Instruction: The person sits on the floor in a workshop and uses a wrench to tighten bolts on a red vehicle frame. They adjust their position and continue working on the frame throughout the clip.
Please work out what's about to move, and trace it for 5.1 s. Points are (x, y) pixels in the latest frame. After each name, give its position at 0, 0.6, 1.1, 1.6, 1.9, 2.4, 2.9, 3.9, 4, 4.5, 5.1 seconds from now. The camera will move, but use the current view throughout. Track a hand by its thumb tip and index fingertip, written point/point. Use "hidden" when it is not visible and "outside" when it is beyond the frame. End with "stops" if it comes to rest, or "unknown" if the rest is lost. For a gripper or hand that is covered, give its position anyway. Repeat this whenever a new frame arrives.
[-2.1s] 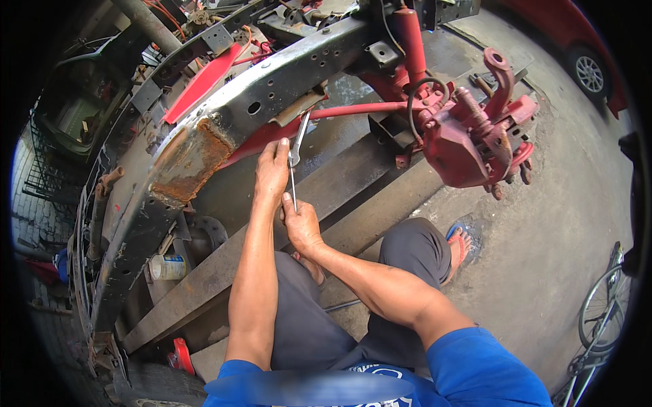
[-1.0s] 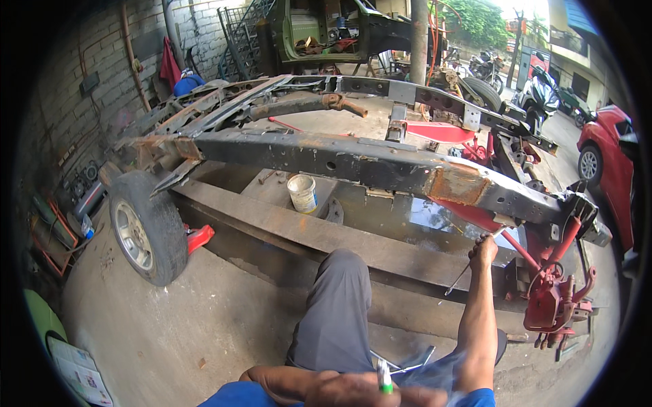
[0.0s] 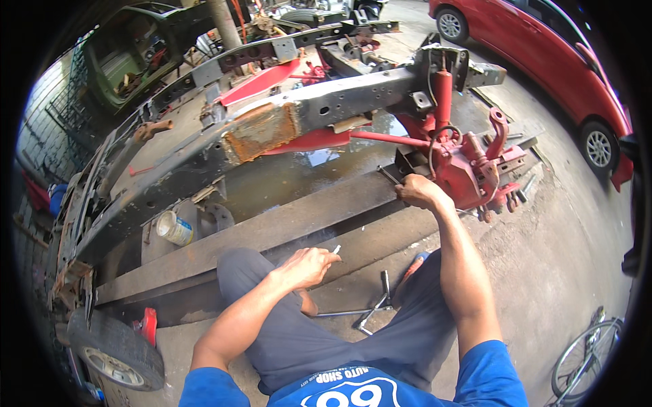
short silver combination wrench: (391, 178) (417, 146) (418, 141) (417, 143) (416, 143) (415, 145) (414, 148) (408, 150) stops
white cigarette with green band: (336, 250) (349, 240) (349, 243) (352, 243) (352, 243) (353, 243) (354, 243) (352, 243) (352, 243) (350, 243) (351, 237)
left hand: (327, 267)/(337, 259) (341, 253)/(349, 249) (342, 256)/(351, 251) (345, 256)/(353, 250) (345, 256)/(353, 250) (346, 256)/(354, 250) (347, 255)/(354, 250) (346, 257)/(354, 250) (346, 256)/(353, 251) (344, 253)/(353, 248) (346, 250)/(355, 244)
right hand: (398, 189)/(407, 195) (420, 159)/(415, 164) (419, 157)/(413, 162) (417, 159)/(414, 164) (417, 159)/(414, 166) (417, 161)/(414, 167) (416, 163)/(414, 170) (411, 164)/(412, 169) stops

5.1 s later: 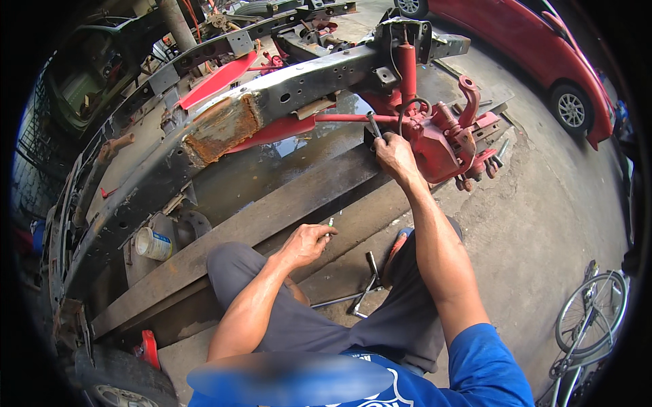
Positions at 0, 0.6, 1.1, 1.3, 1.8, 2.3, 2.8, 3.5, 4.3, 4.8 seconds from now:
short silver combination wrench: (375, 127) (371, 127) (374, 129) (374, 129) (371, 129) (377, 131) (370, 133) (371, 130) (364, 131) (358, 138)
white cigarette with green band: (330, 224) (365, 334) hidden hidden hidden (314, 210) (297, 209) (365, 263) (270, 203) (235, 178)
left hand: (327, 238)/(335, 230) outside/(398, 333) outside outside outside/(431, 392) (307, 229)/(305, 212) (297, 225)/(298, 213) (339, 298)/(345, 271) outside (254, 203)/(241, 181)
right hand: (380, 139)/(382, 145) (376, 139)/(378, 144) (379, 142)/(382, 147) (380, 142)/(383, 148) (378, 143)/(381, 149) (386, 143)/(387, 150) (378, 144)/(382, 148) (379, 142)/(382, 147) (372, 143)/(377, 147) (369, 150)/(368, 159)

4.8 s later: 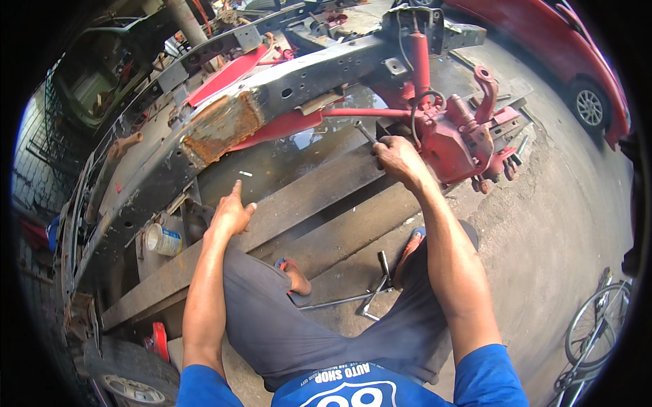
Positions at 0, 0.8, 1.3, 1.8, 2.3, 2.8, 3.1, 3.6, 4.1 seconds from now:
short silver combination wrench: (367, 134) (346, 115) (352, 110) (364, 120) (370, 121) (372, 120) (374, 120) (364, 130) (365, 130)
long silver combination wrench: hidden hidden hidden (392, 188) (358, 320) (378, 286) (376, 282) (369, 285) (362, 287)
left hand: (259, 202)/(247, 179) (329, 110)/(335, 107) (341, 108)/(340, 96) (348, 108)/(345, 101) (352, 103)/(350, 105) (354, 102)/(351, 103) (352, 102)/(347, 104) (348, 105)/(349, 105) (346, 105)/(350, 103)
right hand: (379, 147)/(379, 156) (362, 130)/(355, 135) (368, 115)/(372, 121) (378, 148)/(387, 150) (338, 300)/(335, 304) (370, 293)/(366, 295) (368, 292)/(368, 295) (365, 296)/(368, 294) (361, 298)/(367, 296)

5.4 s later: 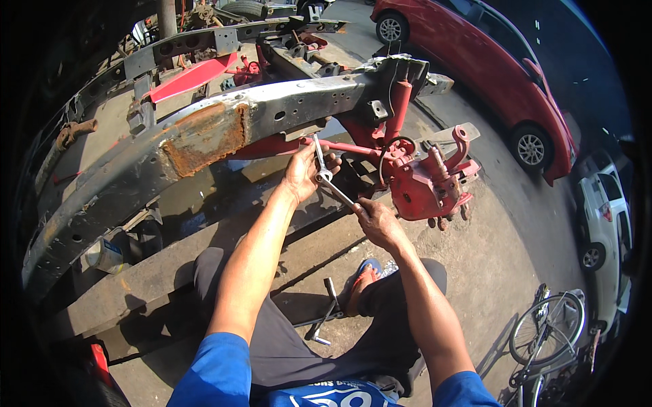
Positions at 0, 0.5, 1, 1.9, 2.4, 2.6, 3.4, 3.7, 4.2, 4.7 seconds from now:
short silver combination wrench: (320, 158) (318, 156) (319, 155) (318, 157) (307, 157) (290, 156) (305, 150) stops
long silver combination wrench: (347, 201) (345, 199) (346, 199) (337, 206) (305, 210) (271, 201) (313, 208) (334, 202) (335, 206) (312, 206)
left hand: (313, 141)/(328, 149) (313, 149)/(327, 153) (313, 143)/(326, 153) (313, 156)/(328, 168) (303, 156)/(310, 171) (286, 152)/(295, 169) (304, 148)/(311, 157) (308, 142)/(318, 151) (311, 144)/(320, 155) (308, 146)/(316, 160)
right hand: (355, 206)/(358, 210) (357, 208)/(359, 219) (354, 211)/(357, 217) (343, 207)/(339, 227) (307, 212)/(299, 231) (268, 204)/(255, 223) (314, 211)/(307, 230) (336, 204)/(328, 227) (335, 208)/(330, 227) (315, 210)/(309, 232)

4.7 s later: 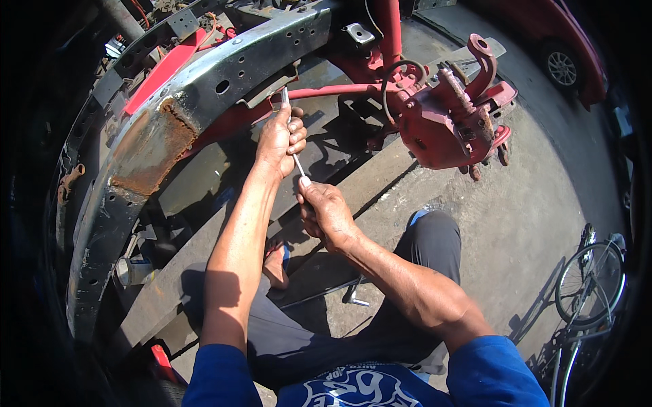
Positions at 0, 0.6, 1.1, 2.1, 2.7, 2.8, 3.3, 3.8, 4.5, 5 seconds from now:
short silver combination wrench: (286, 109) (269, 113) (272, 113) (288, 104) (291, 105) (292, 105) (276, 112) (279, 107) (290, 102) (288, 102)
long silver combination wrench: (303, 174) (267, 179) (278, 176) (333, 170) (332, 181) (331, 177) (276, 186) (275, 188) (332, 163) (329, 157)
left hand: (284, 103)/(300, 115) (268, 107)/(279, 119) (271, 105)/(280, 116) (285, 97)/(299, 104) (290, 102)/(304, 111) (294, 102)/(307, 112) (275, 106)/(285, 121) (275, 109)/(284, 122) (288, 99)/(303, 106) (288, 96)/(301, 105)
right hand: (307, 179)/(306, 206) (264, 185)/(263, 206) (277, 182)/(278, 202) (329, 173)/(326, 193) (320, 182)/(327, 210) (314, 188)/(331, 215) (265, 189)/(268, 215) (263, 191)/(267, 216) (326, 170)/(341, 187) (328, 171)/(337, 175)

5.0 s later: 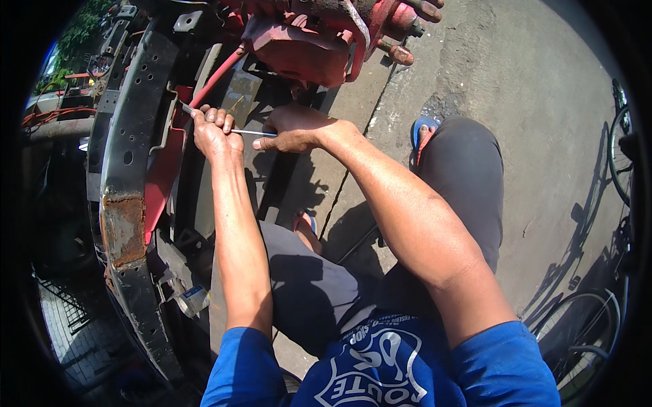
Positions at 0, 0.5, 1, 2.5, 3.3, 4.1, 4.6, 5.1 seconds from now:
short silver combination wrench: (195, 113) (195, 112) (191, 117) (194, 122) (196, 116) (194, 127) (196, 117) (195, 116)
long silver combination wrench: (256, 133) (258, 128) (246, 154) (249, 163) (243, 156) (239, 173) (251, 151) (247, 155)
left hand: (192, 108)/(206, 107) (194, 108)/(209, 103) (190, 113)/(205, 111) (191, 121)/(205, 119) (195, 113)/(212, 113) (190, 125)/(205, 129) (193, 115)/(210, 114) (195, 114)/(211, 114)
right hand: (257, 149)/(280, 141) (259, 144)/(296, 136) (245, 161)/(267, 178) (239, 174)/(267, 184) (243, 158)/(268, 179) (231, 185)/(254, 200) (247, 162)/(275, 175) (243, 156)/(266, 176)

